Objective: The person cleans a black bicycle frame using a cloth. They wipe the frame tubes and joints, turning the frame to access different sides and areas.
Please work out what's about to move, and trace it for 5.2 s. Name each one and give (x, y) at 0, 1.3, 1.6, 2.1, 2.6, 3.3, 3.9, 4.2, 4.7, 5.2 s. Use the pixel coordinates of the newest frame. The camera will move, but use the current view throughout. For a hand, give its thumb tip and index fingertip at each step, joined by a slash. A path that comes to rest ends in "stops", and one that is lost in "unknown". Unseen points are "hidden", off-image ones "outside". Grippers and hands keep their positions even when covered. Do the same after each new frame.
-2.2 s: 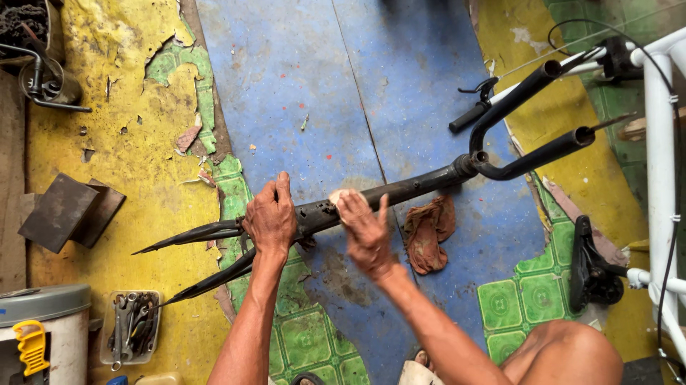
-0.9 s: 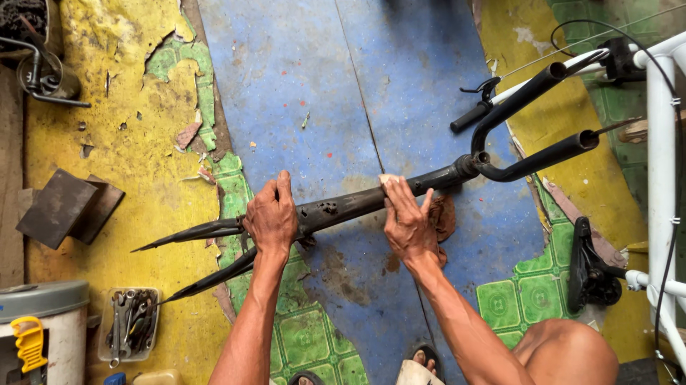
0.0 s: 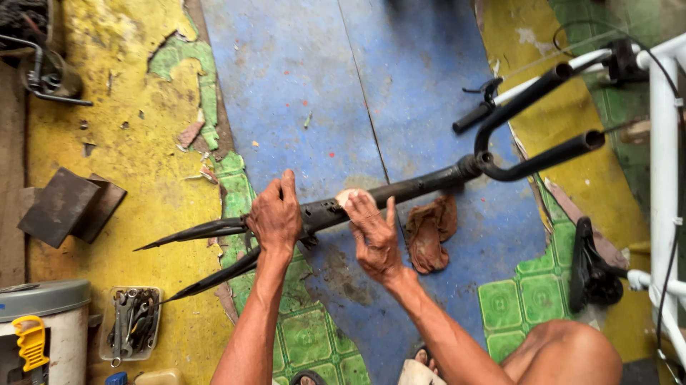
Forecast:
black bicycle frame: (375, 199) (363, 198) (364, 201) (354, 203) (372, 195) (351, 198) (355, 199) (354, 198) (356, 198) (361, 193)
small whitish cloth pad: (352, 198) (393, 186) (381, 180) (361, 185) (346, 191) (367, 184) (364, 180) (366, 179) (375, 193) (428, 169)
right hand: (363, 216)/(355, 198) (382, 209)/(373, 190) (375, 198)/(363, 186) (368, 200)/(357, 185) (367, 208)/(355, 192) (379, 200)/(371, 180) (355, 201)/(343, 185) (357, 199)/(346, 184) (397, 208)/(384, 193) (430, 185)/(424, 168)

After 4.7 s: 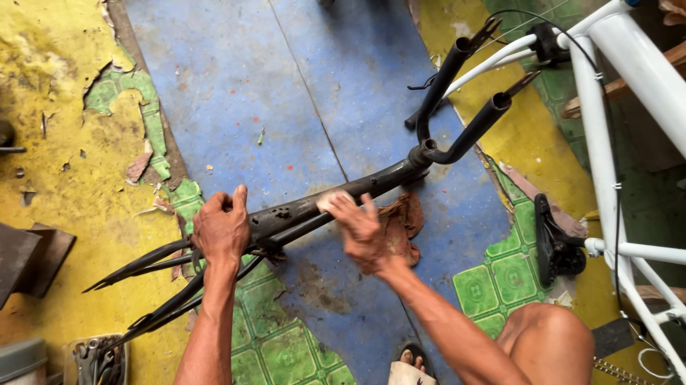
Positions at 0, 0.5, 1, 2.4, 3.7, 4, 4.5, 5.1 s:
small whitish cloth pad: (331, 200) (384, 168) (384, 165) (392, 156) (380, 166) (371, 171) (397, 164) (392, 166)
left hand: (242, 189)/(236, 207) (244, 189)/(235, 207) (248, 185)/(234, 202) (251, 188)/(235, 204) (253, 191)/(239, 208) (256, 195)/(243, 213) (251, 189)/(239, 205) (250, 188)/(238, 203)
right hand: (356, 212)/(340, 199) (388, 184)/(381, 168) (384, 184)/(387, 164) (390, 175)/(384, 162) (390, 177)/(384, 163) (384, 172)/(372, 165) (397, 185)/(393, 167) (395, 186)/(393, 167)

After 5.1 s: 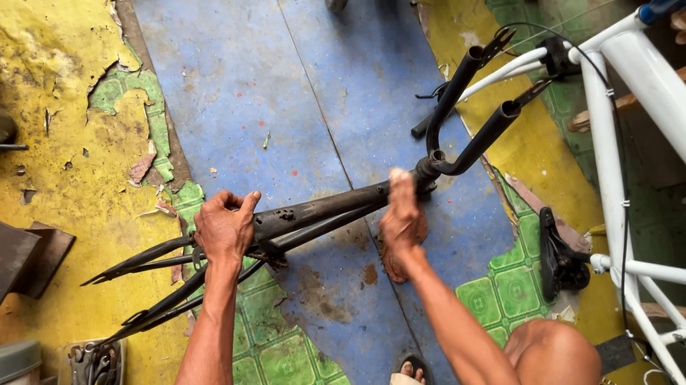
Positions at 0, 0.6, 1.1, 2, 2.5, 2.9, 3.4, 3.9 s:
small whitish cloth pad: (399, 175) (402, 174) (399, 173) (405, 173) (392, 184) (334, 203) (345, 192) (307, 206)
left hand: (255, 194)/(242, 209) (258, 198)/(244, 213) (257, 201)/(244, 215) (257, 196)/(242, 210) (256, 195)/(243, 209) (255, 195)/(241, 209) (257, 194)/(243, 209) (234, 188)/(246, 215)
right hand: (401, 195)/(399, 176) (402, 192)/(394, 175) (403, 189)/(392, 175) (400, 201)/(395, 179) (391, 206)/(391, 185) (343, 223)/(338, 203) (335, 216)/(324, 197) (316, 222)/(307, 207)

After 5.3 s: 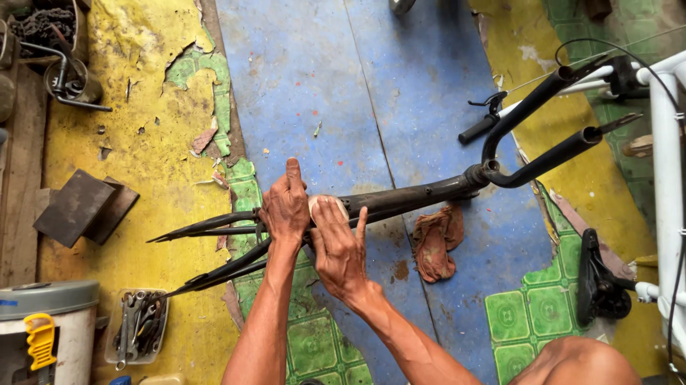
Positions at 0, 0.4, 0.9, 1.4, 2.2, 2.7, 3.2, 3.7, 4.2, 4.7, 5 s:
black bicycle frame: (375, 202) (374, 199) (373, 198) (373, 197) (374, 196) (373, 193) (372, 194) (368, 188) (358, 188) (371, 185) (364, 187)
small whitish cloth pad: (325, 204) (320, 196) (319, 203) (311, 186) (317, 200) (311, 181) (315, 184) (310, 175) (388, 175) (354, 180) (414, 180)
left hand: (290, 160)/(305, 190) (288, 157)/(304, 188) (288, 154)/(304, 187) (288, 154)/(303, 185) (287, 153)/(302, 184) (287, 150)/(302, 181) (288, 143)/(297, 177) (290, 132)/(298, 171) (288, 128)/(296, 166) (290, 125)/(296, 164) (296, 128)/(296, 167)
right hand: (315, 217)/(314, 193) (314, 217)/(312, 195) (316, 219)/(314, 195) (317, 215)/(314, 194) (315, 213)/(313, 191) (314, 209)/(313, 189) (313, 196)/(308, 176) (312, 200)/(308, 178) (383, 187)/(377, 164) (353, 198)/(356, 171) (386, 189)/(392, 162)

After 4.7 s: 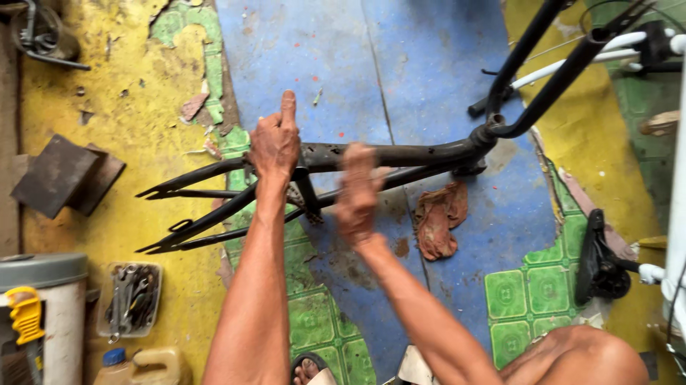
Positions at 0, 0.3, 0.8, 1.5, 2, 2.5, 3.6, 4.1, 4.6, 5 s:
black bicycle frame: (375, 157) (368, 159) (359, 155) (371, 154) (364, 155) (366, 144) (335, 179) stops
small whitish cloth pad: (357, 152) (422, 153) (369, 148) (345, 158) (404, 153) (418, 143) (345, 164) (357, 162) (403, 146) (409, 145)
left hand: (289, 87)/(295, 133) (296, 91)/(294, 136) (298, 84)/(291, 132) (290, 85)/(292, 131) (295, 89)/(289, 138) (325, 120)/(294, 112) (284, 171)/(268, 178) (274, 172)/(267, 179) stops
right hand: (356, 171)/(360, 142) (391, 162)/(399, 133) (368, 161)/(371, 132) (353, 173)/(342, 146) (402, 168)/(398, 135) (412, 154)/(414, 129) (340, 172)/(337, 152) (344, 176)/(347, 150) (387, 158)/(385, 140) (396, 155)/(395, 136)

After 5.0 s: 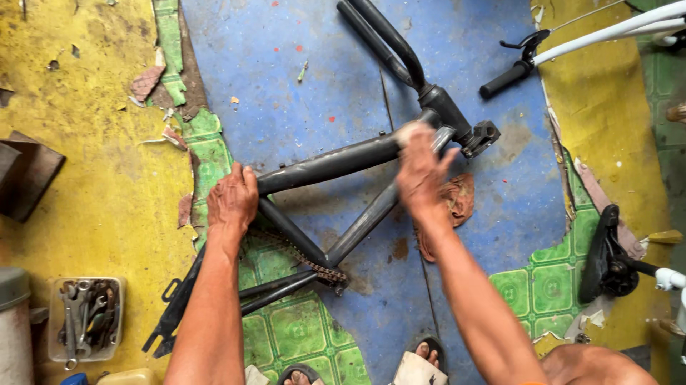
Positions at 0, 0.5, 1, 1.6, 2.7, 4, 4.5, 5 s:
small whitish cloth pad: (413, 134) (383, 146) (316, 169) (303, 172) (398, 145) (411, 135) (407, 137) (333, 168)
right hand: (397, 146)/(396, 123) (374, 153)/(373, 125) (328, 176)/(315, 146) (321, 173)/(300, 150) (395, 149)/(399, 121) (401, 145)/(403, 129) (394, 150)/(399, 126) (340, 178)/(338, 162)

